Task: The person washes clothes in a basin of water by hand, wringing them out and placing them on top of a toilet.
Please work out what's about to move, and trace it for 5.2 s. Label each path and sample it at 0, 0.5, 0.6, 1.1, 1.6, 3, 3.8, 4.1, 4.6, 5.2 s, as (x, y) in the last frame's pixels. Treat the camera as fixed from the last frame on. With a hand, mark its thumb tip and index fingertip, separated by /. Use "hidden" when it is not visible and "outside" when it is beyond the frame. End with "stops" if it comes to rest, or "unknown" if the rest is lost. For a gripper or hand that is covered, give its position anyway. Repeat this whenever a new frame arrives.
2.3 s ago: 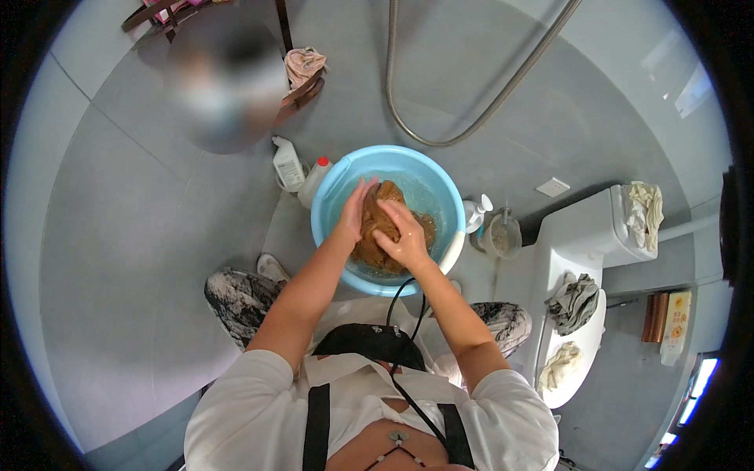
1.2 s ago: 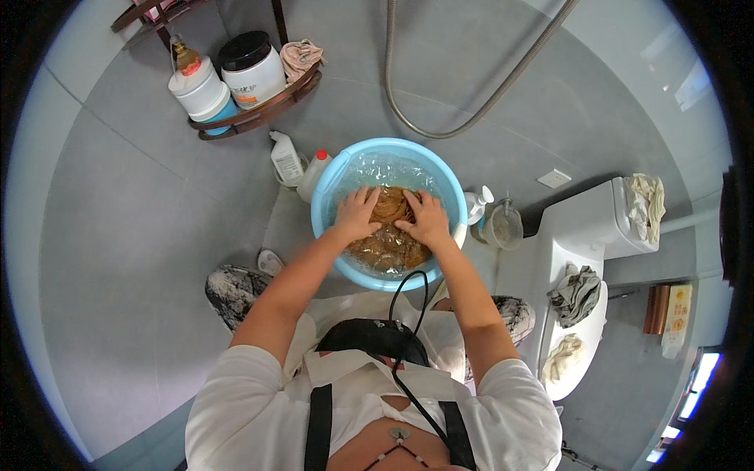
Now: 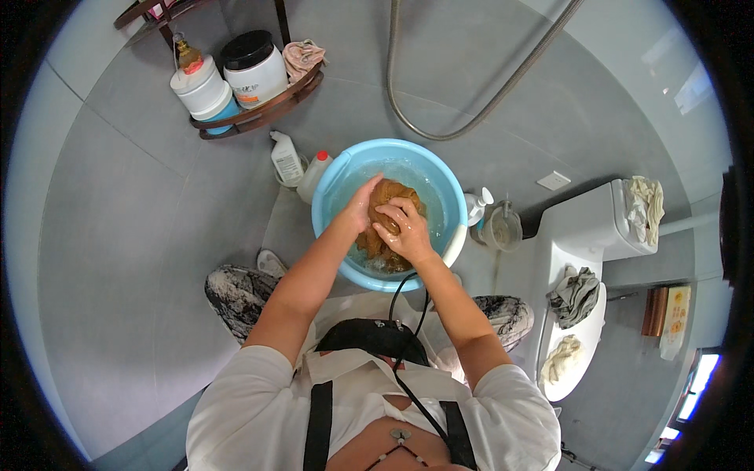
brown garment: (389, 220) (392, 226) (395, 224) (391, 228) (387, 237) (385, 227) (392, 231) (389, 237) (393, 218) (385, 227)
left hand: (379, 171)/(399, 181) (386, 178)/(391, 187) (382, 180)/(382, 186) (371, 217)/(376, 195) (372, 224)/(382, 189) (386, 173)/(390, 181) (374, 210)/(363, 190) (371, 226)/(372, 201) (372, 200)/(373, 181) (382, 170)/(399, 179)
right hand: (378, 226)/(383, 208) (417, 189)/(418, 190) (433, 184)/(435, 188) (403, 222)/(408, 194) (411, 221)/(411, 210) (384, 204)/(395, 196) (411, 213)/(420, 196) (394, 229)/(405, 198) (412, 198)/(416, 175) (378, 215)/(387, 195)

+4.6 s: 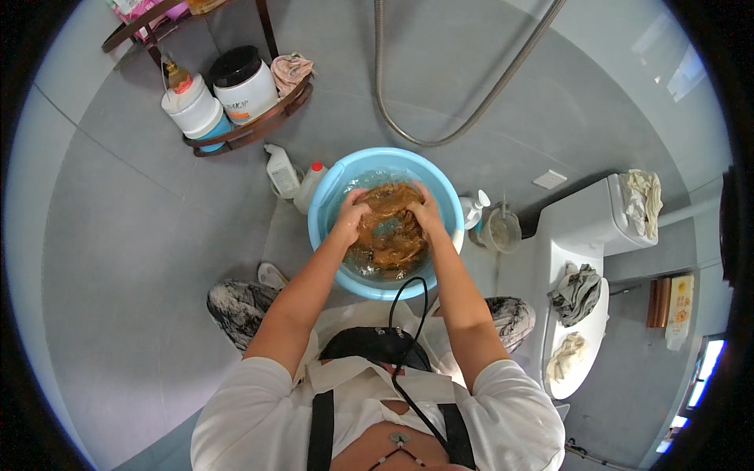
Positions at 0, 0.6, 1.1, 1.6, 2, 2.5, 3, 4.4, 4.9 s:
brown garment: (390, 226) (382, 236) (392, 233) (389, 243) (387, 247) (401, 222) (389, 231) (389, 243) (390, 229)
left hand: (369, 209)/(368, 190) (376, 179)/(393, 187) (372, 186)/(380, 194) (373, 232)/(374, 204) (372, 239)/(374, 202) (387, 216)/(385, 189) (378, 177)/(394, 193) (362, 224)/(370, 211) (351, 214)/(351, 203)
right hand: (408, 205)/(411, 182) (374, 225)/(382, 204) (418, 201)/(421, 192) (394, 234)/(410, 208) (400, 231)/(400, 213) (437, 198)/(427, 181) (382, 235)/(391, 219) (416, 210)/(419, 210) (420, 195)/(419, 192)

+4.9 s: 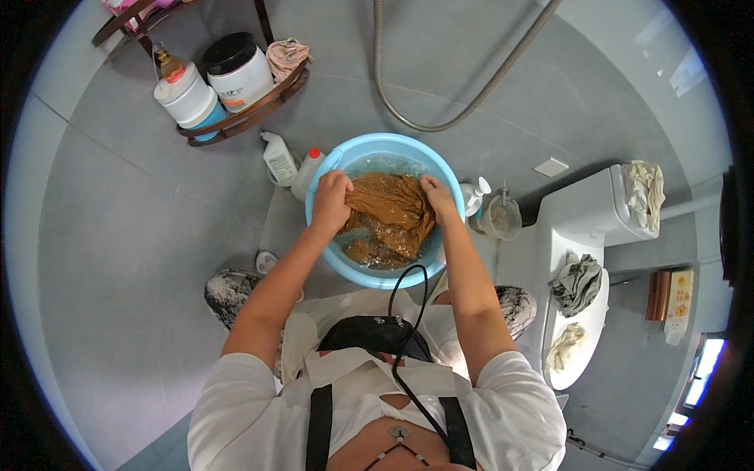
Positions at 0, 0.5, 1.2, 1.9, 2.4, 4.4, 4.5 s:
brown garment: (389, 215) (380, 218) (400, 201) (391, 218) (387, 211) (381, 198) (379, 198)
left hand: (348, 201)/(348, 189) (363, 225)/(366, 199) (376, 179)/(380, 159) (387, 168)/(393, 171) (343, 168)/(350, 171) (354, 162)/(383, 164) (354, 160)/(385, 162)
right hand: (419, 180)/(418, 178) (393, 218)/(403, 196) (433, 190)/(431, 153) (385, 191)/(395, 179) (420, 183)/(424, 177) (404, 198)/(404, 177) (394, 204)/(397, 182)

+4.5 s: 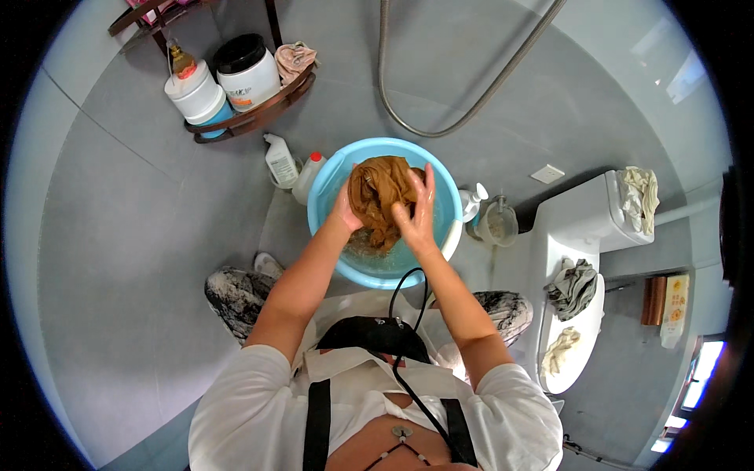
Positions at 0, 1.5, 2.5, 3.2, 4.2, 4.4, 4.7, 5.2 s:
brown garment: (381, 200) (389, 185) (384, 227) (383, 212) (392, 214) (389, 206) (383, 225) (379, 228)
left hand: (357, 162)/(386, 166) (350, 179)/(343, 163) (373, 224)/(378, 188) (367, 180)/(371, 180) (377, 176)/(381, 181) (366, 175)/(360, 170) (360, 229)/(360, 209) (364, 242)/(369, 197)
right hand: (395, 205)/(399, 184) (492, 103)/(479, 108) (390, 226)/(409, 189) (416, 194)/(417, 180) (421, 178)/(435, 179) (433, 190)/(445, 176) (415, 242)/(415, 217) (393, 246)/(393, 207)

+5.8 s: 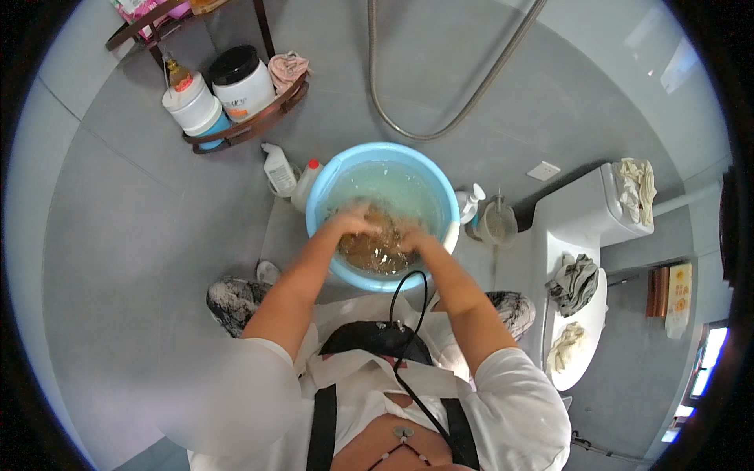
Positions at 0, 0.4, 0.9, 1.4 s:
brown garment: (378, 239) (380, 236) (380, 215) (410, 155)
left hand: (372, 229)/(364, 199) (363, 225)/(357, 201) (354, 173)/(352, 170) (383, 55)/(379, 35)
right hand: (390, 248)/(391, 215) (403, 246)/(404, 210) (424, 194)/(424, 188) (503, 64)/(494, 51)

